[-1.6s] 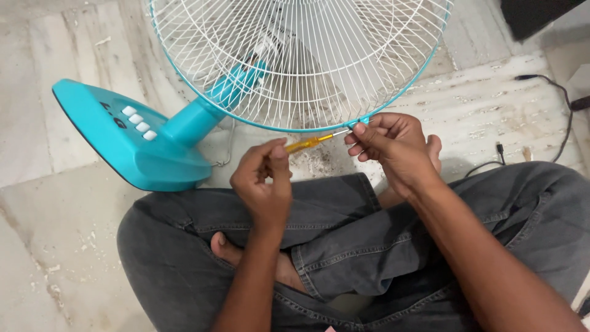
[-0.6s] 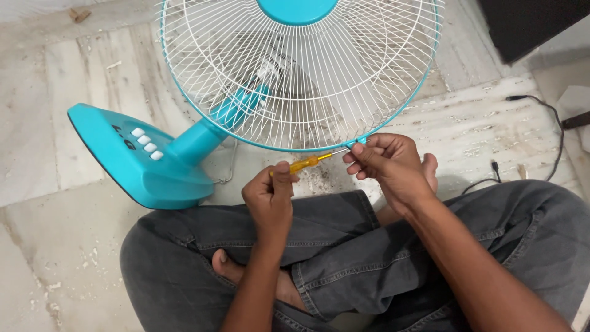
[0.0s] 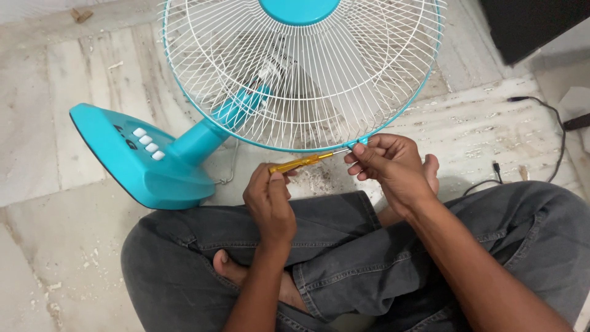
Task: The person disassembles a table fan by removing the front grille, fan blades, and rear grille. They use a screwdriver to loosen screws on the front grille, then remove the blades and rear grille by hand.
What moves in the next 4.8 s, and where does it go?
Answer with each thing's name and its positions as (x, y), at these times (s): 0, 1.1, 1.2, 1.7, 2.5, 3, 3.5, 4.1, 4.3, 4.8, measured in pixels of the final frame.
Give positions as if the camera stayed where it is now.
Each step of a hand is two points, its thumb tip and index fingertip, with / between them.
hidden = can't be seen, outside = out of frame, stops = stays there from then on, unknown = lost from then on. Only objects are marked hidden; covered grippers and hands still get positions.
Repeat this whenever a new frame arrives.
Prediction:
yellow screwdriver: (307, 160) (330, 176) (329, 175) (369, 151) (414, 97) (404, 111) (401, 112) (394, 110) stops
teal table fan: (240, 108) (244, 103) (241, 103) (246, 106) (276, 155) (283, 80) stops
white front grille with teal LG cap: (299, 9) outside outside outside outside outside outside outside stops
teal plastic rim ring: (301, 32) (302, 22) (299, 20) (302, 19) (334, 14) (315, 3) (307, 7) (312, 1) stops
left hand: (276, 173)/(289, 173) (180, 20)/(129, 15) (172, 17)/(150, 38) (195, 17)/(199, 59) (394, 87)/(419, 37) (387, 101)/(425, 55) (390, 95)/(422, 58) (387, 101)/(421, 63) stops
right hand: (356, 146)/(354, 153) (333, 165)/(322, 168) (331, 167)/(319, 170) (363, 153)/(348, 159) (410, 102)/(391, 102) (409, 108)/(394, 107) (402, 106)/(391, 111) (393, 111)/(381, 108) (387, 112)/(384, 111) (383, 120)/(379, 113)

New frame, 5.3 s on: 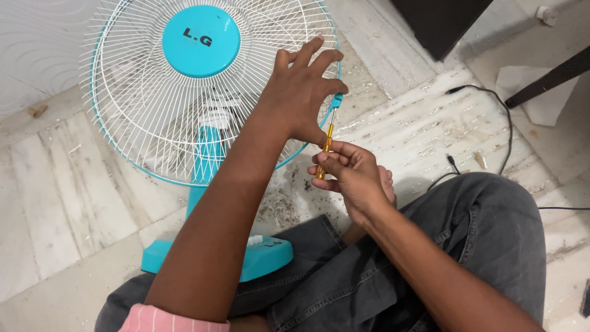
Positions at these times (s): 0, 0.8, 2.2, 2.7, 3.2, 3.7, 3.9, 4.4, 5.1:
left hand: (318, 145)/(340, 94) (319, 146)/(339, 96) (316, 144)/(337, 97) (321, 144)/(339, 94) (321, 141)/(338, 93) (327, 140)/(336, 92) (315, 135)/(337, 89) (316, 136)/(336, 90) (312, 133)/(337, 90)

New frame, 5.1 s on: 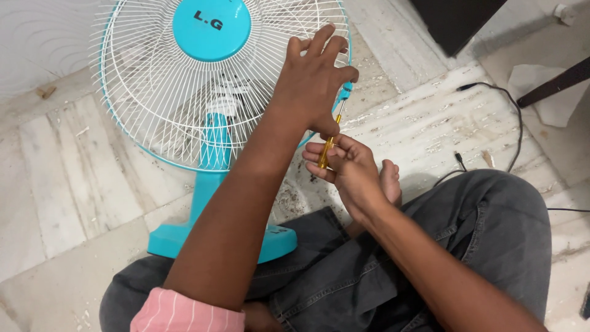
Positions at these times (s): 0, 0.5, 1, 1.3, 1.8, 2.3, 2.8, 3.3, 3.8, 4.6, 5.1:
yellow screwdriver: (330, 140) (328, 142) (333, 140) (330, 142) (337, 138) (337, 138) (339, 138) (339, 138) (338, 139) (339, 138) (348, 137)
left hand: (322, 126)/(350, 82) (322, 128)/(348, 83) (322, 126)/(348, 83) (335, 133)/(348, 83) (328, 130)/(350, 85) (326, 130)/(350, 84) (325, 132)/(349, 86) (327, 130)/(350, 86) (327, 133)/(349, 88) stops
right hand: (326, 150)/(320, 140) (318, 153)/(319, 139) (322, 151)/(320, 145) (326, 143)/(319, 132) (322, 141)/(319, 136) (331, 141)/(330, 132) (331, 141)/(333, 134) (332, 141)/(333, 133) (333, 141)/(334, 133) (334, 139)/(330, 134) (330, 139)/(347, 136)

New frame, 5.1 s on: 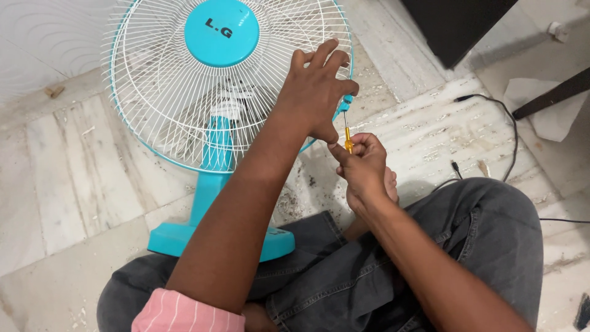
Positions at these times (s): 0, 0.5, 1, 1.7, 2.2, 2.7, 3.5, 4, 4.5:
yellow screwdriver: (348, 142) (371, 135) (378, 81) (358, 70) (377, 66) (381, 70) (387, 73) (370, 83) (370, 81)
white front grille with teal LG cap: (221, 32) (221, 36) (221, 36) (223, 34) (236, 37) (223, 33) (231, 38) (229, 34) (233, 36)
teal plastic rim ring: (231, 58) (232, 68) (232, 68) (231, 73) (240, 73) (232, 72) (239, 76) (239, 72) (244, 78)
left hand: (325, 139)/(351, 96) (325, 123)/(327, 90) (141, 110)/(109, 112) (124, 107)/(109, 107) (142, 109)/(123, 104) (142, 111)/(144, 113) (157, 112)/(149, 126) (151, 107)/(166, 132) (157, 108)/(149, 128)
right hand: (331, 144)/(347, 141) (348, 127)/(348, 130) (348, 73)/(354, 76) (332, 73)/(340, 64) (360, 60)/(361, 50) (362, 71)/(350, 79) (347, 75)/(352, 78) (344, 71)/(358, 96) (341, 83)/(351, 91)

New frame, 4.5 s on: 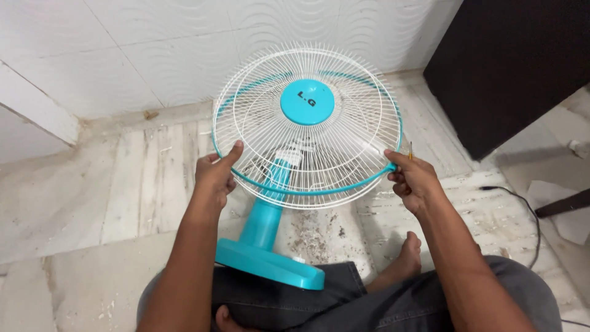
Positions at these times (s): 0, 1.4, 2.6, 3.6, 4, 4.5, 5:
yellow screwdriver: (411, 155) (407, 152) (429, 155) (156, 223) (94, 288) outside outside
white front grille with teal LG cap: (307, 101) (308, 94) (313, 81) (13, 288) outside outside outside
teal plastic rim ring: (308, 133) (309, 100) (304, 75) (53, 265) outside outside outside
left hand: (240, 141)/(224, 154) (235, 132)/(217, 121) (195, 143)/(174, 105) outside outside outside outside
right hand: (387, 152)/(393, 160) (385, 147)/(391, 147) (413, 143)/(413, 151) (128, 238)/(149, 231) (74, 310)/(98, 297) outside outside

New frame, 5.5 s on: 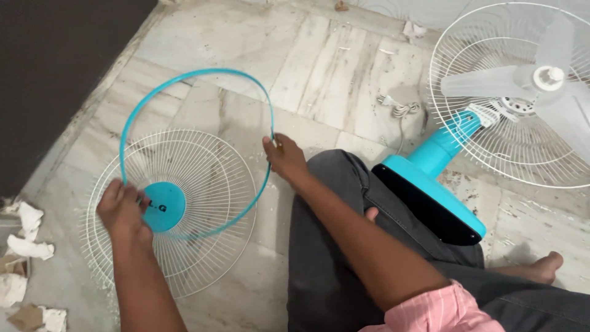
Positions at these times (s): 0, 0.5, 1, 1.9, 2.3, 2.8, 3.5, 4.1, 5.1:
yellow screwdriver: (277, 144) (299, 122) (318, 99) (524, 100) outside outside outside outside outside
teal table fan: (460, 128) (460, 128) (460, 128) (460, 128) (459, 130) (457, 98) (456, 101) (451, 118) (448, 125)
teal plastic rim ring: (197, 153) (229, 98) (209, 71) stops
left hand: (134, 187)/(123, 177) (162, 133)/(171, 133) (230, 102)/(234, 99) (427, 122)/(401, 108) (448, 181)/(381, 165) (414, 125)/(383, 84) (403, 95)/(399, 62) (405, 89)/(399, 47) (425, 54)/(393, 51)
right hand: (264, 137)/(271, 140) (294, 115)/(290, 115) (313, 96)/(304, 95) (507, 104)/(503, 99) (573, 123)/(584, 119) outside outside outside (588, 250)/outside

